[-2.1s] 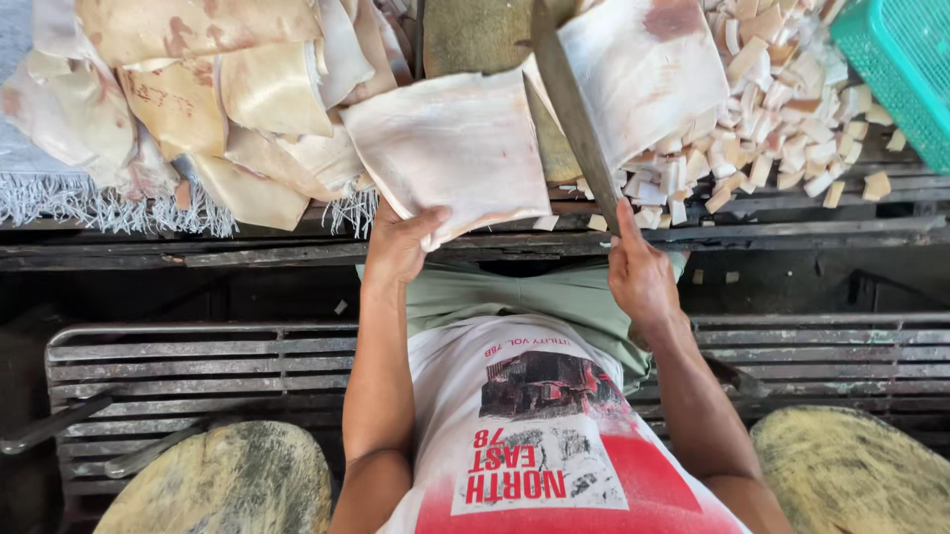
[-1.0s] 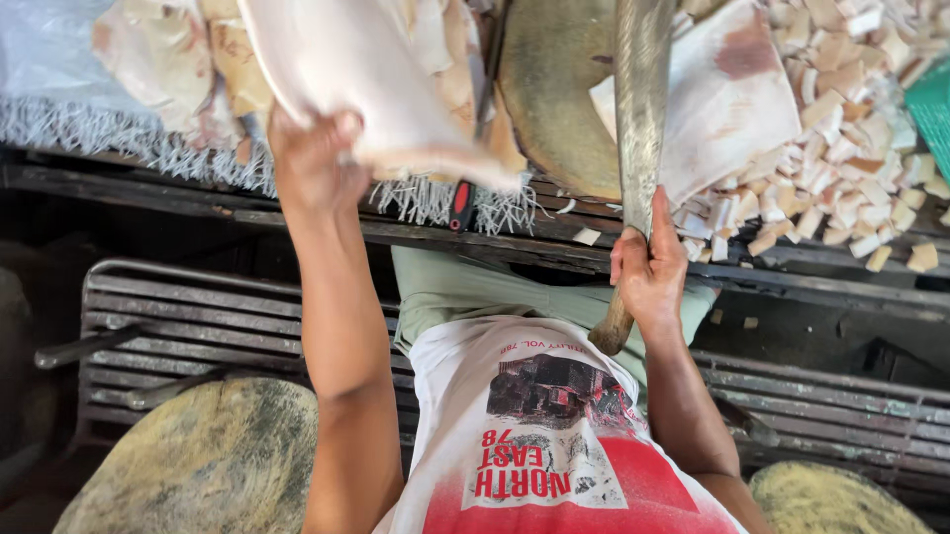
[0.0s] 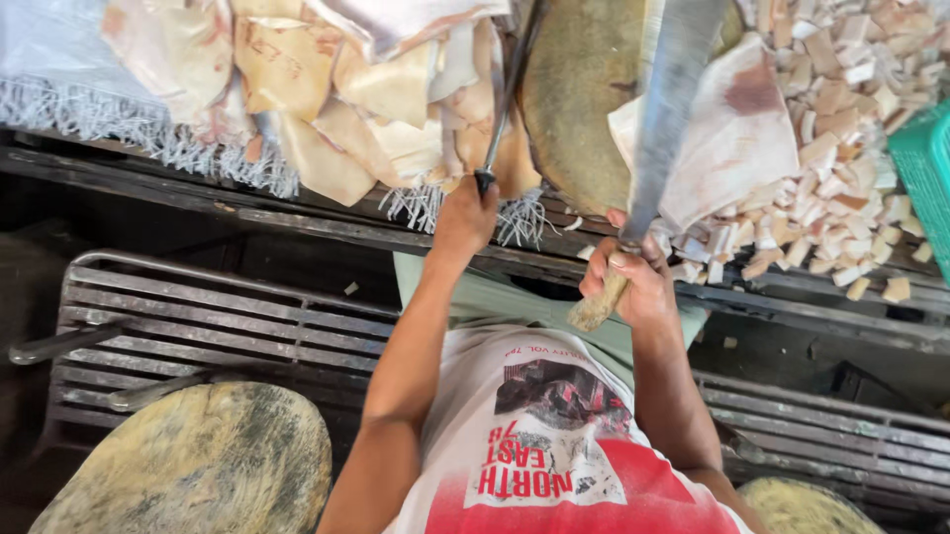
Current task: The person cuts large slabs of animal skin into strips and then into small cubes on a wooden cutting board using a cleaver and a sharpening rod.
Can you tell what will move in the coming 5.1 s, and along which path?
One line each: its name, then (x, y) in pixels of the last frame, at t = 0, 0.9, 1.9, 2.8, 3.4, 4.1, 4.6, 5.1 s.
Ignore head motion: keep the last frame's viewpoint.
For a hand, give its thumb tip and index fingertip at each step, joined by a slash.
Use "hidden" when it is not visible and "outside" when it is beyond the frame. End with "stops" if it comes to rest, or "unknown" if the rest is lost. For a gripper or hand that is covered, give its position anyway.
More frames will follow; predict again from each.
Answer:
long cleaver with wooden handle: (661, 148) (839, 193) (538, 182) (897, 212) (519, 181) (652, 203) (592, 231) (872, 235)
sharpening rod with red and black handle: (505, 104) (889, 250) (834, 225) outside (865, 229) (870, 178) (806, 171) (849, 259)
left hand: (495, 188)/(479, 187) (618, 285)/(600, 270) (633, 298)/(618, 312) (626, 285)/(604, 270) (585, 287)/(571, 295) (625, 244)/(610, 240) (584, 240)/(567, 253) (568, 300)/(554, 306)
right hand: (621, 262)/(616, 225) (738, 305)/(736, 295) (677, 298)/(695, 280) (754, 309)/(750, 305) (666, 276)/(691, 253) (653, 318)/(661, 318) (630, 308)/(640, 296) (822, 261)/(831, 264)

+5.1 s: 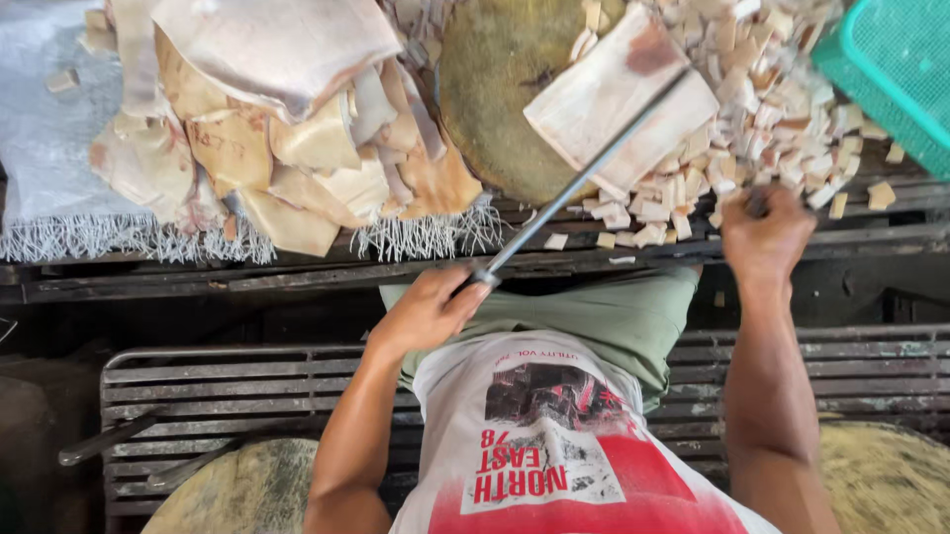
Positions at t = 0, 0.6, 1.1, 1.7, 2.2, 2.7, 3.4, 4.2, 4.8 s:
long cleaver with wooden handle: (766, 163) (766, 127) (724, 111) (445, 213) (454, 206) (580, 188) (569, 132) (486, 161) (591, 150)
sharpening rod with red and black handle: (572, 190) (640, 177) (607, 163) (580, 150) (583, 152) (572, 183) (619, 132) (435, 155) (437, 151)
left hand: (487, 295)/(479, 304) (543, 254)/(531, 247) (516, 253)/(508, 248) (505, 270)/(506, 283) (527, 257)/(527, 277) (502, 279)/(498, 295) (513, 235)/(504, 235) (435, 206)/(430, 210) (514, 159)/(481, 132)
right hand: (732, 200)/(740, 199) (672, 223)/(675, 212) (663, 212)/(670, 204) (605, 238)/(611, 205) (604, 242)/(615, 215) (636, 224)/(648, 203) (615, 254)/(618, 246) (498, 249)/(497, 239) (585, 226)/(581, 215)

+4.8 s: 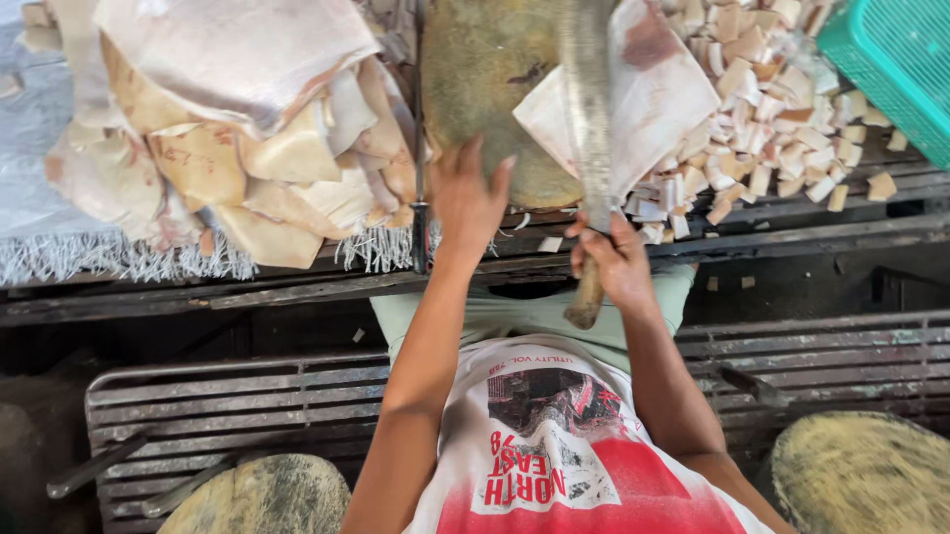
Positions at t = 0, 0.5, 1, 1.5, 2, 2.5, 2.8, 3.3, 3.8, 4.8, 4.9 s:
long cleaver with wooden handle: (591, 148) (685, 132) (666, 92) (634, 136) (591, 138) (586, 152) (646, 160) (669, 155) (584, 156) (586, 134) (612, 119)
skin slab with red stain: (623, 101) (611, 98) (526, 141) (547, 113) (550, 112) (557, 108) (552, 97) (553, 61) (436, 128) (575, 120) (572, 119)
left hand: (509, 161)/(472, 132) (553, 114)/(532, 113) (505, 98)/(484, 81) (514, 117)/(477, 104) (533, 163)/(507, 163) (540, 147)/(524, 121) (522, 97)/(525, 100) (514, 53)/(529, 54) (422, 154)/(419, 128) (539, 184)/(529, 163) (538, 186)/(528, 167)
right hand: (586, 230)/(581, 218) (674, 207)/(667, 211) (682, 168)/(689, 156) (646, 240)/(665, 200) (628, 248)/(640, 206) (635, 265)/(641, 224) (666, 274)/(681, 230) (676, 261)/(698, 218) (627, 262)/(633, 220) (624, 239)/(631, 197) (644, 232)/(660, 189)

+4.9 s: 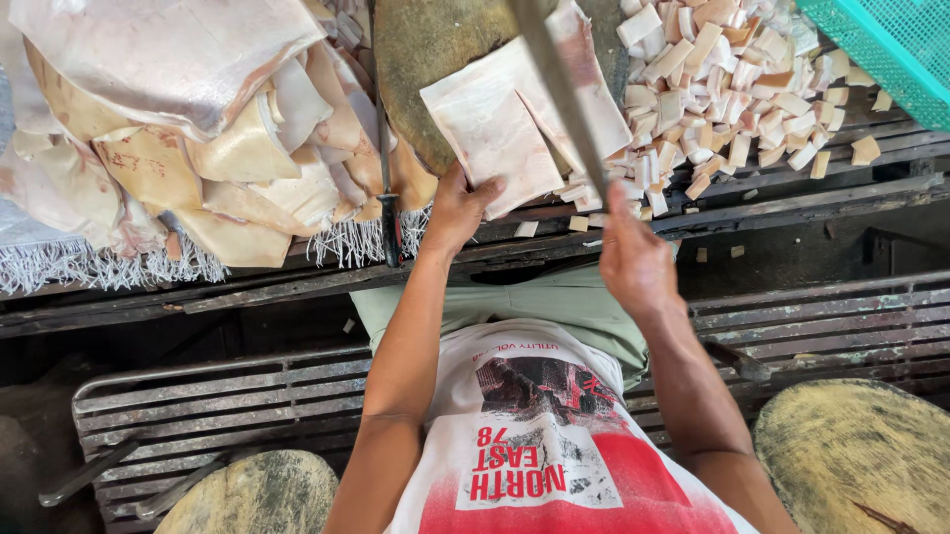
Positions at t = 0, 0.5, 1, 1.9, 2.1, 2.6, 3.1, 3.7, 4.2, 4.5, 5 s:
long cleaver with wooden handle: (572, 104) (548, 100) (587, 108) (785, 127) (538, 126) (726, 132) (550, 129) (515, 127) (769, 138) (515, 123) (662, 123)
skin slab with red stain: (524, 107) (594, 69) stops
white rectangular skin piece: hidden (481, 127) (501, 153) (495, 155) (481, 168) (499, 149) (488, 161) (493, 150) (506, 151) (496, 139) hidden
left hand: (503, 177)/(493, 158) (481, 184)/(472, 152) (451, 173)/(462, 148) (450, 166)/(440, 154) (446, 169)/(439, 155) (472, 148)/(457, 136) (467, 150)/(453, 139) (456, 143)/(450, 130) (470, 141)/(456, 133) (483, 171)/(460, 138) (506, 177)/(554, 109)
right hand: (612, 221)/(626, 175) (595, 240)/(599, 190) (616, 222)/(624, 173) (635, 241)/(647, 230) (591, 250)/(592, 203) (665, 246)/(717, 209) (594, 244)/(597, 195) (584, 251)/(577, 206) (666, 260)/(712, 223) (578, 256)/(575, 206) (645, 210)/(679, 165)

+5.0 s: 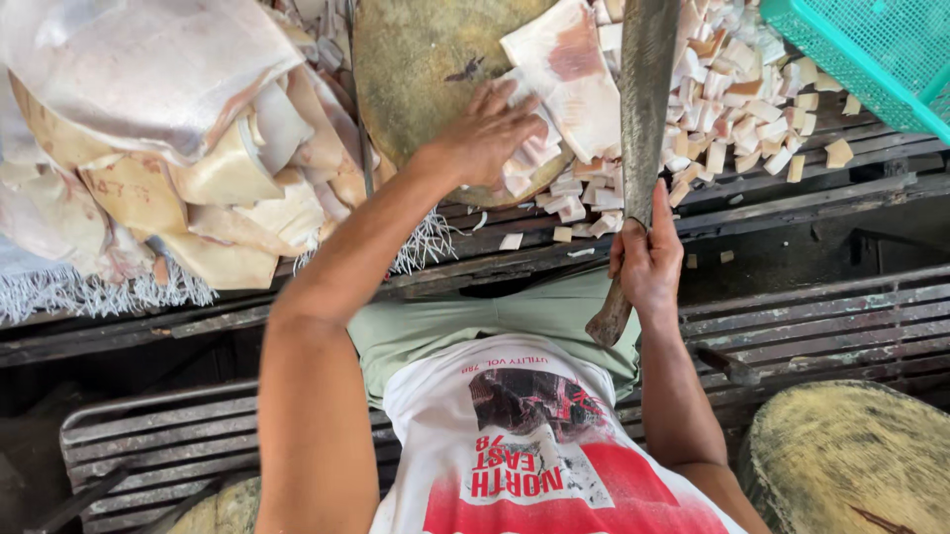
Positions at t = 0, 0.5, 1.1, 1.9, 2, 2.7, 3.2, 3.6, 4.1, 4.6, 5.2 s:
long cleaver with wooden handle: (641, 141) (646, 113) (651, 113) (543, 140) (545, 148) (601, 145) (529, 157) (655, 149) (542, 152) (496, 169) (530, 148)
skin slab with red stain: (572, 74) (572, 74) (595, 79) (488, 181) (486, 184) (480, 184) (468, 181) (478, 174) (478, 187) (483, 184) hidden
bunch of skin strips: (527, 136) (544, 132) (448, 52) stops
left hand: (494, 195)/(538, 130) (519, 128)/(539, 98) (566, 57)/outside (472, 192)/(455, 167) (472, 194)/(451, 167) (472, 191)/(445, 162) (462, 193)/(445, 167) (469, 183)/(450, 185) (471, 188)/(453, 187) (467, 188)/(428, 171) (465, 172)/(445, 162)
right hand: (629, 224)/(660, 181) (625, 212)/(656, 172) (632, 206)/(663, 167) (586, 251)/(593, 208) (590, 255)/(596, 211) (619, 254)/(640, 212) (586, 272)/(585, 229) (647, 261)/(685, 230) (591, 258)/(596, 211) (568, 272)/(563, 228) (586, 255)/(589, 213)

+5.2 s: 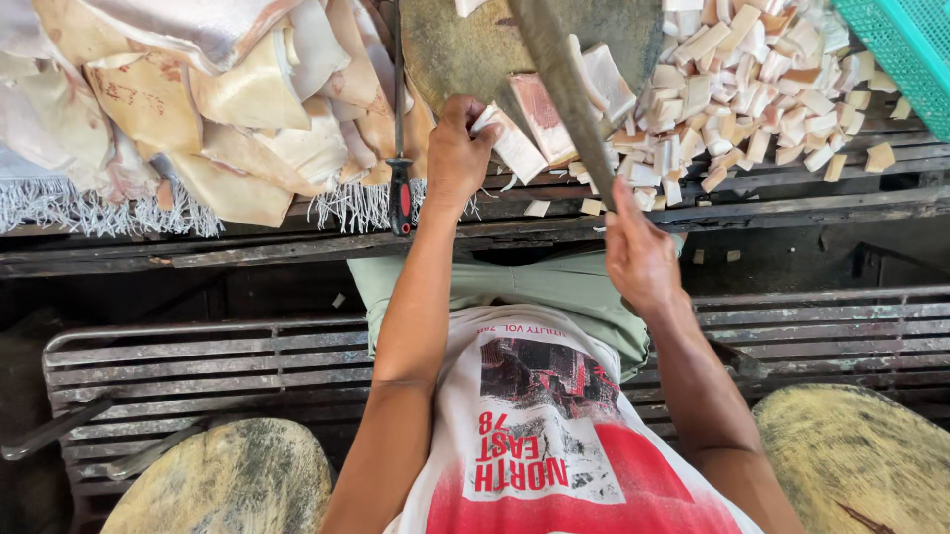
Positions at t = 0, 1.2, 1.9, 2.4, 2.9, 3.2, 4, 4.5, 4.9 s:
long cleaver with wooden handle: (572, 104) (731, 107) (558, 112) (550, 122) (549, 125) (667, 121) (681, 120) (543, 127) (631, 97)
white skin strip: (511, 144) (529, 134) (533, 136) (535, 137) (534, 141) hidden hidden hidden hidden
red-stained skin strip: (542, 119) (542, 119) (542, 119) (542, 119) (542, 119) (580, 39) (576, 49) (521, 129) (513, 131)
left hand: (497, 125)/(477, 112) (503, 141)/(500, 126) (520, 142)/(514, 131) (518, 136)/(513, 130) (526, 140)/(516, 137) (558, 66)/(568, 52) (571, 50)/(558, 51) (516, 122)/(509, 111) (488, 139)/(489, 132)
right hand: (614, 224)/(626, 179) (661, 229)/(704, 198) (611, 234)/(609, 208) (606, 239)/(608, 203) (598, 244)/(599, 220) (657, 221)/(688, 177) (665, 227)/(694, 184) (601, 248)/(604, 198) (642, 223)/(668, 180)

